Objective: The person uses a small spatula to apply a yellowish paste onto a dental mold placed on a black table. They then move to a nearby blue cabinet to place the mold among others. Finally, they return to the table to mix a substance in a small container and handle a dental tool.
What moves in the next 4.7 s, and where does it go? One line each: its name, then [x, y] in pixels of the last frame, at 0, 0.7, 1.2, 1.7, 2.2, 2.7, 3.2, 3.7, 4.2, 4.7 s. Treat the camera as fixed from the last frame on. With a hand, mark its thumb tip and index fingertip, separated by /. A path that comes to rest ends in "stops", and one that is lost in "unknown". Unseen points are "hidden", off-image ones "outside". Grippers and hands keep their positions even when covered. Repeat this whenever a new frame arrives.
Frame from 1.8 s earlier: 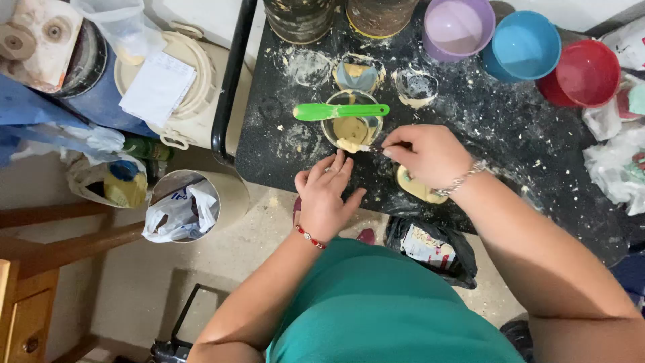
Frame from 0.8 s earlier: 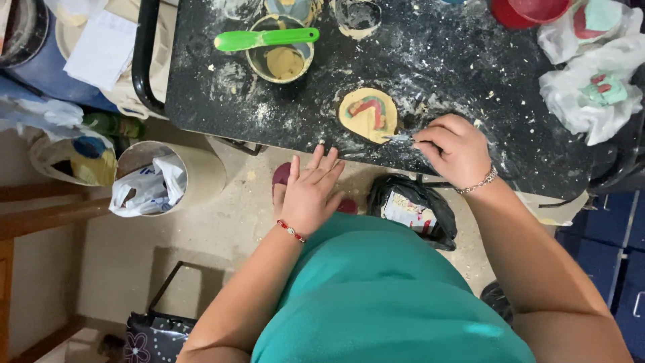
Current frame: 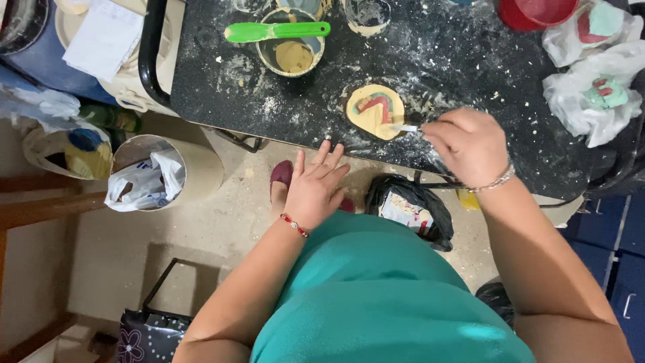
small metal spatula with dark handle: [417, 129] [430, 126] [434, 117] [435, 117] [433, 107] [428, 109] [431, 107] [432, 116] [438, 106] [439, 98]
right hand: [428, 131]/[425, 132] [438, 127]/[437, 123] [445, 116]/[442, 114] [442, 114]/[440, 112] [441, 102]/[435, 102] [437, 104]/[431, 105] [440, 100]/[433, 100] [442, 110]/[437, 112] [448, 99]/[445, 101] [450, 96]/[442, 92]

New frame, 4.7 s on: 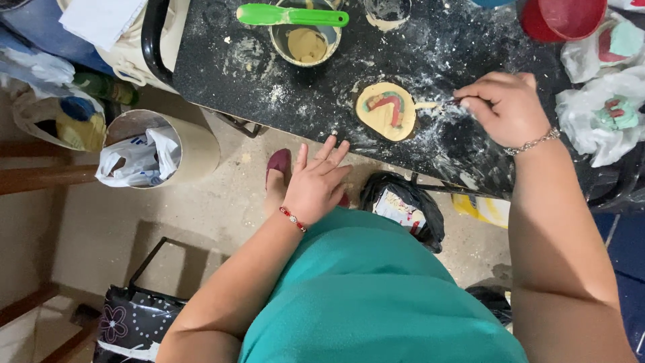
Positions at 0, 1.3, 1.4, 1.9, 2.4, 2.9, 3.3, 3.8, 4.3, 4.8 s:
small metal spatula with dark handle: [453, 102] [448, 97] [449, 96] [448, 124] [450, 139] [443, 137] [450, 132] [459, 117] [454, 124] [448, 101]
dental mold in yellow plaster: [386, 111] [386, 111] [386, 111] [386, 113] [394, 113] [392, 113] [392, 113] [391, 114] [394, 113] [398, 116]
left hand: [342, 184]/[350, 172] [340, 181]/[350, 171] [341, 181]/[348, 172] [362, 140]/[373, 63] [373, 141]/[375, 70] [366, 141]/[364, 85] [368, 139]/[367, 84] [368, 141]/[365, 82] [372, 141]/[371, 77] [375, 146]/[375, 82]
right hand: [464, 100]/[457, 96] [455, 101]/[449, 92] [457, 98]/[451, 88] [456, 128]/[452, 123] [454, 143]/[453, 137] [450, 138]/[452, 133] [456, 137]/[457, 130] [465, 119]/[463, 113] [463, 125]/[459, 121] [455, 102]/[452, 97]

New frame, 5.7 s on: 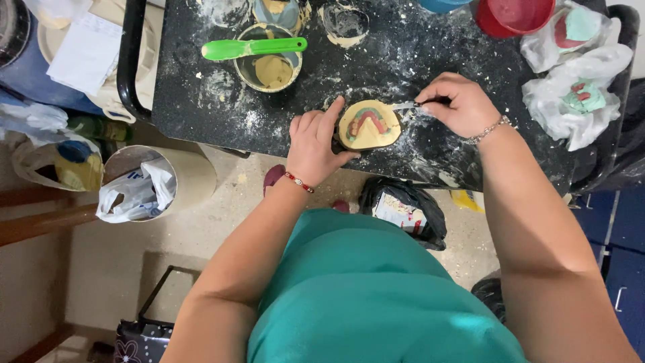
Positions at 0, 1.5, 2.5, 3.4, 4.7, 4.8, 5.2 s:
small metal spatula with dark handle: [418, 104] [434, 139] [419, 148] [400, 159] [410, 149] [419, 138] [305, 59]
left hand: [352, 153]/[339, 98] [368, 161]/[352, 101] [349, 173]/[340, 130] [337, 180]/[329, 146] [334, 181]/[331, 150] [332, 181]/[330, 149] [275, 105]/[240, 33]
right hand: [422, 108]/[422, 101] [441, 142]/[437, 137] [427, 150]/[423, 145] [405, 160]/[402, 155] [415, 150]/[415, 148] [424, 142]/[425, 136] [314, 60]/[326, 62]

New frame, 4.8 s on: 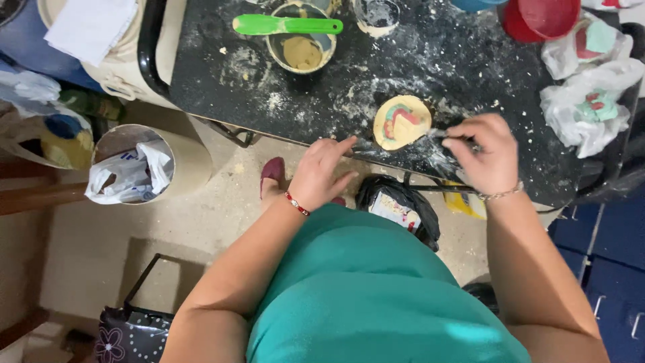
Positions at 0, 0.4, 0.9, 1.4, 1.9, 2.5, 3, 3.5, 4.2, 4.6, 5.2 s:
small metal spatula with dark handle: [443, 134] [338, 44] [320, 49] [397, 92] [417, 154] [415, 147] [420, 138] [436, 152] [455, 162] stops
dental mold in yellow plaster: [402, 122] [402, 122] [402, 122] [402, 122] [402, 122] [402, 122] [402, 122] [406, 126] [415, 117] stops
left hand: [350, 171]/[354, 138] [303, 88]/[283, 8] [297, 81]/outside [311, 97]/[281, 49] [357, 185]/[364, 163] [355, 188]/[361, 171] [355, 187]/[360, 170] [380, 187]/[382, 181] [390, 199]/[391, 193] stops
right hand: [448, 138]/[450, 133] [348, 46]/[358, 50] [345, 58]/[345, 61] [408, 94]/[406, 90] [426, 158]/[422, 154] [424, 146]/[422, 147] [425, 143]/[424, 137] [437, 152]/[429, 157] [458, 168]/[458, 158] [452, 166]/[451, 157] [458, 165]/[455, 158]

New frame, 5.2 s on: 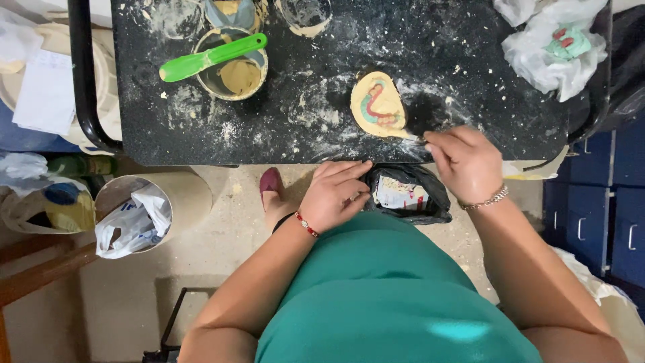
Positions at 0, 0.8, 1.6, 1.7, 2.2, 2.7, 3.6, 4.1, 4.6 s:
small metal spatula with dark handle: [423, 140] hidden [330, 91] [398, 105] [408, 141] [417, 146] [421, 133] [413, 136] [412, 136]
left hand: [367, 193]/[366, 190] [252, 118]/[219, 24] [269, 125]/[199, 74] [295, 145]/[256, 108] [355, 184]/[363, 166] [356, 181]/[361, 171] stops
right hand: [431, 145]/[427, 139] [269, 70]/[276, 71] [342, 95]/[333, 81] [408, 111]/[402, 97] [421, 147]/[412, 141] [428, 153]/[421, 144] [435, 140]/[427, 133] [426, 139]/[417, 134] [422, 139]/[414, 133]

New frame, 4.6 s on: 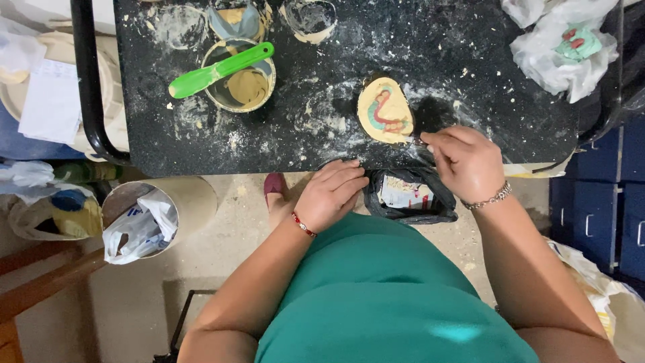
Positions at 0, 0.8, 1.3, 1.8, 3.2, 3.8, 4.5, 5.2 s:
small metal spatula with dark handle: [422, 142] [431, 140] [425, 146] [431, 143] [437, 107] [290, 84] [327, 75] [428, 127]
left hand: [363, 188]/[370, 180] [362, 187]/[370, 179] [364, 189]/[370, 180] [364, 189]/[368, 182] [328, 172]/[330, 159] [280, 98]/[228, 23] [284, 90]/[228, 20] [399, 165]/[341, 69]
right hand: [432, 145]/[423, 139] [447, 147]/[437, 138] [437, 153]/[428, 145] [444, 149]/[437, 143] [449, 114]/[441, 104] [323, 83]/[319, 88] [347, 74]/[328, 70] [430, 128]/[421, 133]

